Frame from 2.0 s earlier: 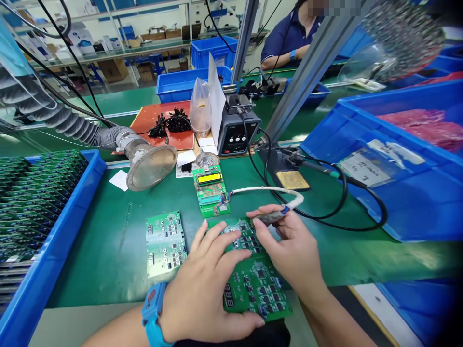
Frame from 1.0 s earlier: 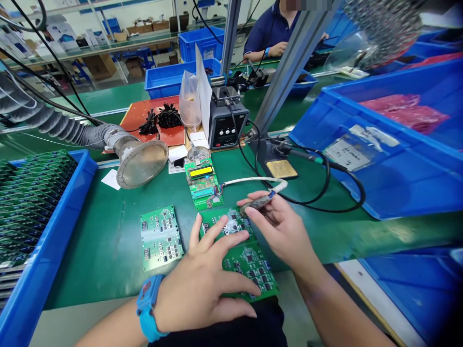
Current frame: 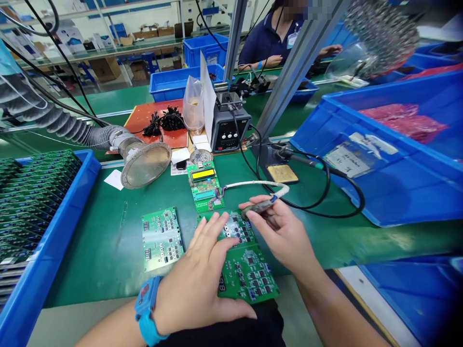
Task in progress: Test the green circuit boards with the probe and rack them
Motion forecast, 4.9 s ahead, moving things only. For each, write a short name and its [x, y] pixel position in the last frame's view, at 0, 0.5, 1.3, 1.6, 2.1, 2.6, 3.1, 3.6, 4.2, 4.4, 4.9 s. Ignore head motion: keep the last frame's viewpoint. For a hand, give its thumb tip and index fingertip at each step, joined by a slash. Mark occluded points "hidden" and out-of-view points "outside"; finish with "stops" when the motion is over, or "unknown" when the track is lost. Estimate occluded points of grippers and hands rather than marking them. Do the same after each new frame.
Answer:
test probe with white cable: [262, 206] [262, 207] [279, 248] [277, 250] [278, 248] [279, 248] [279, 247] [279, 246] [278, 246] [279, 246] [274, 212]
green circuit board panel: [237, 256] [237, 256] [237, 256] [237, 256] [237, 256] [237, 256] [237, 256] [237, 256] [237, 256] [238, 255] [179, 236]
right hand: [249, 209]/[249, 202] [248, 210]/[250, 203] [267, 252]/[263, 234] [264, 255]/[261, 241] [265, 252]/[263, 243] [266, 252]/[263, 243] [267, 252]/[265, 243] [266, 252]/[263, 243] [266, 251]/[262, 244] [266, 250]/[263, 244] [263, 215]/[263, 201]

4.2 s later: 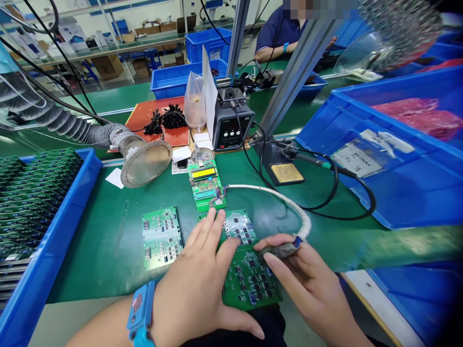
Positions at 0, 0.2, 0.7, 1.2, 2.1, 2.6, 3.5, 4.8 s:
test probe with white cable: [281, 250] [281, 250] [277, 214] [261, 208] [259, 208] [258, 207] [258, 208] [274, 251]
green circuit board panel: [239, 257] [238, 257] [178, 236] [163, 237] stops
left hand: [266, 346]/[238, 243] outside/[238, 246] [184, 281]/[177, 222] [203, 267]/[195, 225] [249, 300]/[239, 240] [248, 303]/[256, 276] [251, 303]/[253, 293] [254, 303]/[253, 294]
right hand: [267, 254]/[264, 247] [268, 253]/[265, 246] [265, 217]/[265, 201] [250, 212]/[249, 196] [246, 212]/[246, 202] [246, 212]/[246, 202] [246, 212]/[246, 202] [263, 256]/[259, 240]

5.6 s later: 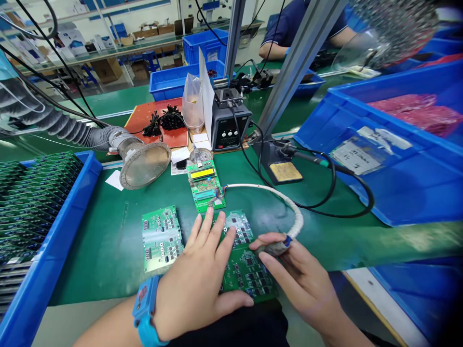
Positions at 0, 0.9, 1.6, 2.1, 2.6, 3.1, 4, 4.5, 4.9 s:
test probe with white cable: [273, 249] [273, 248] [273, 248] [268, 211] [256, 209] stops
green circuit board panel: [234, 256] [234, 256] [235, 257] [179, 243] [160, 239] stops
left hand: [251, 309]/[238, 232] [268, 337]/[232, 226] [268, 336]/[232, 225] [184, 287]/[177, 209] [219, 286]/[208, 222] [250, 308]/[237, 240] [247, 306]/[251, 292] [245, 305]/[236, 271] [244, 290]/[244, 296]
right hand: [263, 254]/[259, 241] [262, 253]/[259, 242] [262, 252]/[259, 243] [256, 214]/[255, 200] [245, 212]/[243, 198] [241, 211]/[242, 203] stops

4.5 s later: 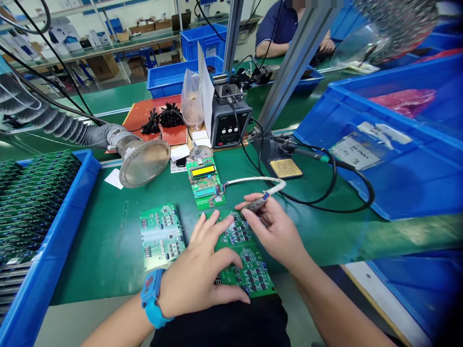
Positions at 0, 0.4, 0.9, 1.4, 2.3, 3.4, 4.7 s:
test probe with white cable: [255, 204] [255, 204] [262, 207] [279, 247] [277, 249] [277, 250] [259, 209]
green circuit board panel: [236, 254] [236, 254] [236, 254] [236, 254] [236, 254] [236, 254] [163, 238]
left hand: [248, 300]/[238, 267] [247, 286]/[246, 292] [247, 284]/[245, 290] [241, 290]/[236, 249] [242, 292]/[234, 247] [239, 280]/[232, 265] [163, 273]/[161, 209]
right hand: [245, 209]/[244, 199] [244, 209]/[243, 199] [251, 212]/[251, 201] [266, 250]/[263, 234] [263, 253]/[261, 242] [262, 252]/[260, 243] [247, 211]/[247, 201]

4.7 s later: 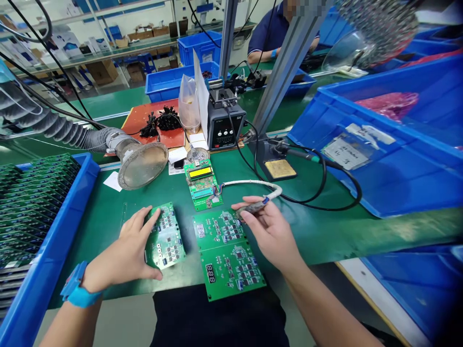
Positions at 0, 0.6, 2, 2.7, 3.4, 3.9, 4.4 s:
test probe with white cable: [253, 207] [244, 205] [244, 202] [245, 202] [246, 202] [246, 202] [266, 237]
left hand: [161, 273]/[159, 210] [249, 298]/[230, 224] [244, 296]/[230, 236] [245, 304]/[230, 238] [245, 293]/[243, 284] stops
right hand: [242, 210]/[242, 200] [236, 210]/[233, 199] [233, 207]/[235, 201] [234, 207]/[235, 201] [234, 207]/[237, 201] [234, 207]/[237, 202] [255, 240]/[254, 234]

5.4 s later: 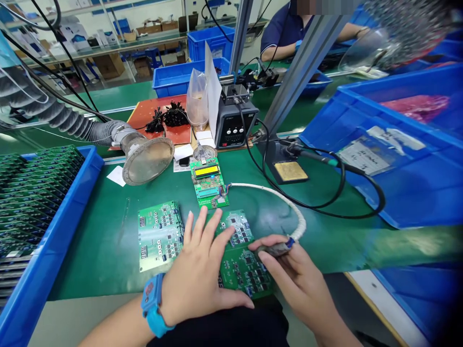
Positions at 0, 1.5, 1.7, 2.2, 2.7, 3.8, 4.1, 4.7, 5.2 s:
test probe with white cable: [275, 250] [275, 251] [276, 251] [294, 247] [261, 211] [256, 207] stops
green circuit board panel: [234, 255] [234, 255] [235, 256] [229, 256] [162, 238] stops
left hand: [252, 309]/[236, 234] [262, 334]/[230, 223] [257, 329]/[232, 224] [242, 323]/[226, 219] [172, 271]/[168, 212] [249, 300]/[249, 286] [248, 300]/[247, 288] [244, 297]/[234, 278] [245, 297]/[238, 272]
right hand: [262, 252]/[258, 246] [262, 252]/[260, 246] [262, 252]/[259, 246] [277, 242]/[278, 236] [249, 212]/[250, 204] [244, 211]/[245, 206] stops

